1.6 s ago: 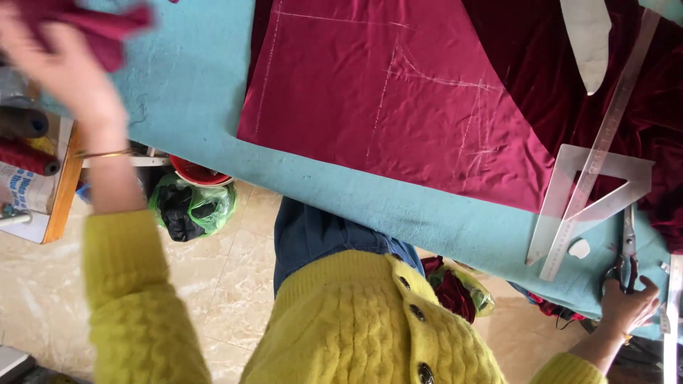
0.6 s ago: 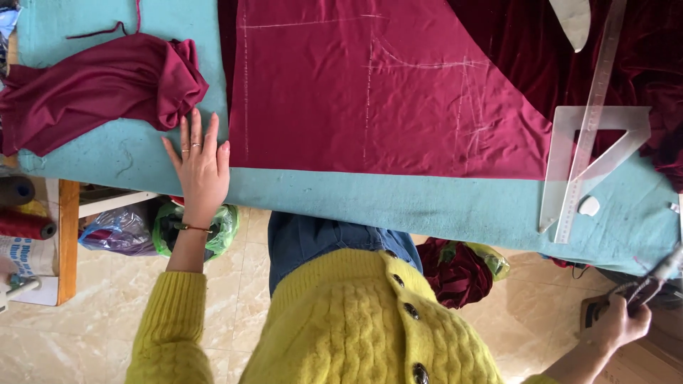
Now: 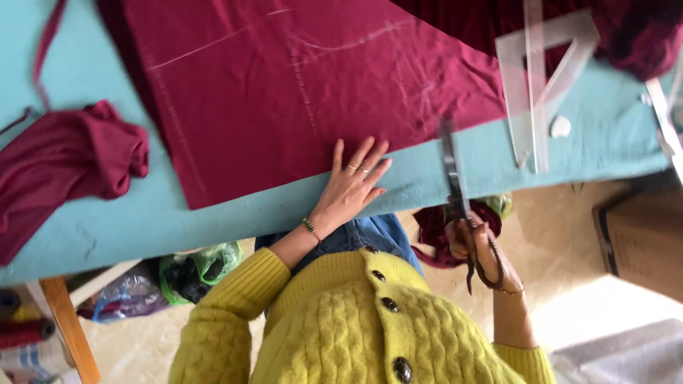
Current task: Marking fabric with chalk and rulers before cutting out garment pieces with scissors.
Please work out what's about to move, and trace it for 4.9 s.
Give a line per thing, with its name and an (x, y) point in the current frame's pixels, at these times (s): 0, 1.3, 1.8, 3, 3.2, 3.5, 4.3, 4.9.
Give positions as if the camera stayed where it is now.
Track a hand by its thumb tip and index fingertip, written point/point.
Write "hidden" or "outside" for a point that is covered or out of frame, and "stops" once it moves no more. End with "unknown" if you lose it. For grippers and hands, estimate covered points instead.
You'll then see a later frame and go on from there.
large black tailor's scissors: (460, 205) (449, 196) (449, 196) (418, 187) (415, 181) (408, 177) (394, 167) (387, 161)
left hand: (386, 189)/(392, 160) (416, 173)/(425, 143) (417, 173)/(426, 142) (413, 162)/(416, 125) (412, 160)/(414, 122) (404, 149)/(404, 113) (388, 127)/(388, 101) (379, 114)/(382, 97)
right hand: (480, 219)/(448, 216) (454, 212)/(446, 190) (454, 208)/(443, 189) (421, 189)/(402, 197) (420, 181)/(400, 193) (413, 178)/(390, 188) (396, 162)/(372, 172) (394, 159)/(364, 166)

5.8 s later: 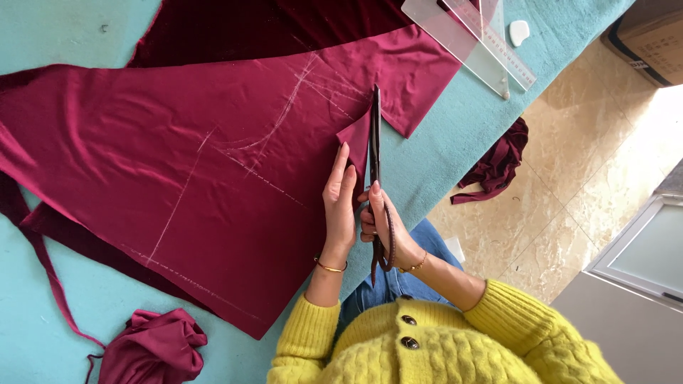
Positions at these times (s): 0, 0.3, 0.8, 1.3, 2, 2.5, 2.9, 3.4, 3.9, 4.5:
large black tailor's scissors: (377, 187) (378, 185) (418, 173) (447, 144) (436, 103) (428, 97) (424, 97) (408, 95) (400, 92) (449, 109)
left hand: (352, 168)/(343, 143) (353, 168)/(345, 142) (377, 179)/(370, 150) (394, 175)/(373, 142) (390, 128)/(353, 105) (391, 128)/(351, 105) (391, 128)/(352, 105) (390, 128)/(351, 105) (391, 128)/(351, 106) (399, 140)/(383, 108)
right hand: (375, 182)/(358, 199) (375, 183)/(360, 199) (425, 176)/(406, 190) (463, 146)/(437, 158) (452, 105)/(437, 121) (438, 94)/(447, 117) (431, 98)/(445, 109) (413, 94)/(428, 108) (403, 92)/(417, 111) (483, 109)/(464, 136)

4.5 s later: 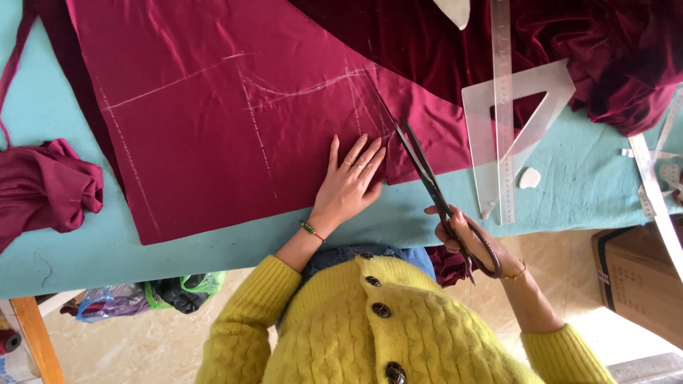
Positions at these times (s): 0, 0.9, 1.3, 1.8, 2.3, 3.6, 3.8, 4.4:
large black tailor's scissors: (433, 190) (451, 97) (449, 54) (420, 140) (411, 141) (440, 29) (436, 20) (428, 23)
left hand: (381, 182)/(388, 148) (406, 139)/(384, 98) (405, 137)/(383, 94) (376, 122)/(375, 113) (373, 118)/(373, 116) (382, 120)/(378, 124) stops
right hand: (455, 209)/(429, 219) (467, 99)/(441, 104) (484, 49)/(451, 77) (431, 149)/(420, 164) (416, 158)/(414, 169) (464, 36)/(431, 42) (466, 25)/(426, 31) (451, 30)/(422, 36)

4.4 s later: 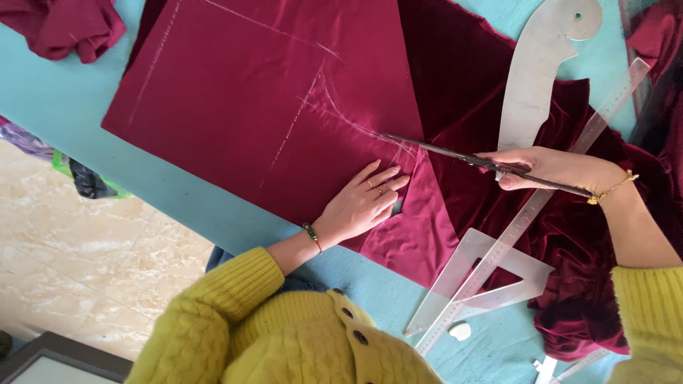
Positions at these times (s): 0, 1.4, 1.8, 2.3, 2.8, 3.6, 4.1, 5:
large black tailor's scissors: (486, 163) (432, 166) (408, 169) (386, 174) (360, 180) (320, 161) (339, 170) (320, 146)
left hand: (395, 202)/(389, 202) (396, 201)/(394, 197) (394, 232)/(409, 195) (364, 255)/(392, 214) (321, 256)/(358, 227) (309, 256)/(334, 231) (304, 251)/(312, 219) (303, 231)/(312, 210)
right hand: (497, 185)/(472, 166) (430, 175)/(443, 185) (398, 181)/(418, 195) (378, 177)/(390, 196) (352, 181)/(359, 203) (315, 160)/(312, 185) (318, 158)/(318, 173) (322, 157)/(309, 175)

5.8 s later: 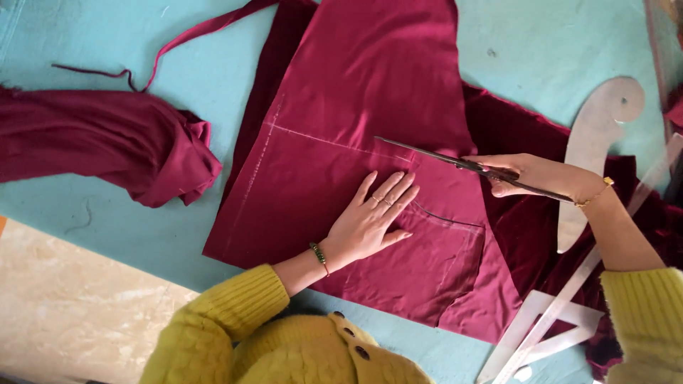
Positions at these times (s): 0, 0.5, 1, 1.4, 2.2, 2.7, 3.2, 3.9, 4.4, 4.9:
large black tailor's scissors: (471, 166) (473, 162) (449, 156) (444, 157) (394, 143) (373, 140) (354, 134) (488, 94) (436, 307) outside
left hand: (411, 233)/(417, 187) (410, 234)/(417, 187) (410, 233)/(417, 186) (411, 232)/(418, 187) (409, 232)/(418, 187) (409, 232)/(417, 187) (408, 231)/(417, 185) (403, 225)/(399, 175) (237, 223)/(221, 179) (190, 243)/(186, 215)
right hand: (488, 190)/(461, 161) (484, 185)/(463, 156) (460, 180)/(440, 149) (450, 181)/(438, 154) (395, 169)/(410, 160) (374, 162)/(387, 158) (351, 156)/(372, 152) (466, 116)/(496, 109) (421, 326)/(422, 321) outside/(281, 381)

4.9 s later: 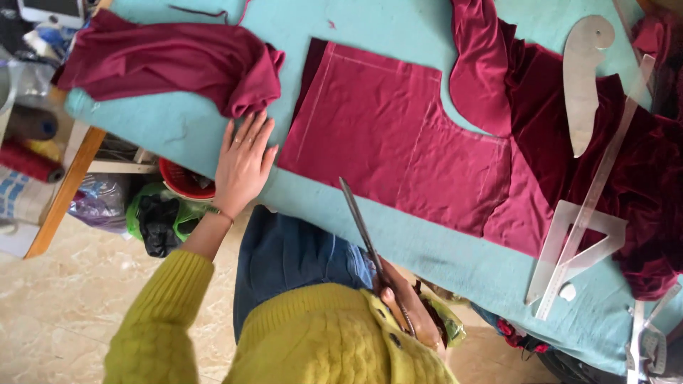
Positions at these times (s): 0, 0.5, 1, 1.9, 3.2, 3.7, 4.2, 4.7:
large black tailor's scissors: (377, 261) (324, 291) (281, 238) (273, 205) (290, 149) (296, 137) (299, 118) (302, 104)
narrow maroon fabric edge strip: hidden hidden hidden (299, 103) (301, 93) (298, 88) stops
left hand: (275, 146)/(273, 120) (279, 151)/(273, 130) (287, 168)/(291, 155) (279, 155)/(278, 158) (273, 155)/(274, 155) (271, 149)/(272, 150) stops
right hand: (382, 288)/(366, 250) (336, 313)/(312, 309) (285, 261)/(274, 245) (263, 229)/(271, 211) (288, 154)/(275, 166) (292, 133)/(288, 150) (298, 111)/(289, 133) (303, 93)/(289, 120)

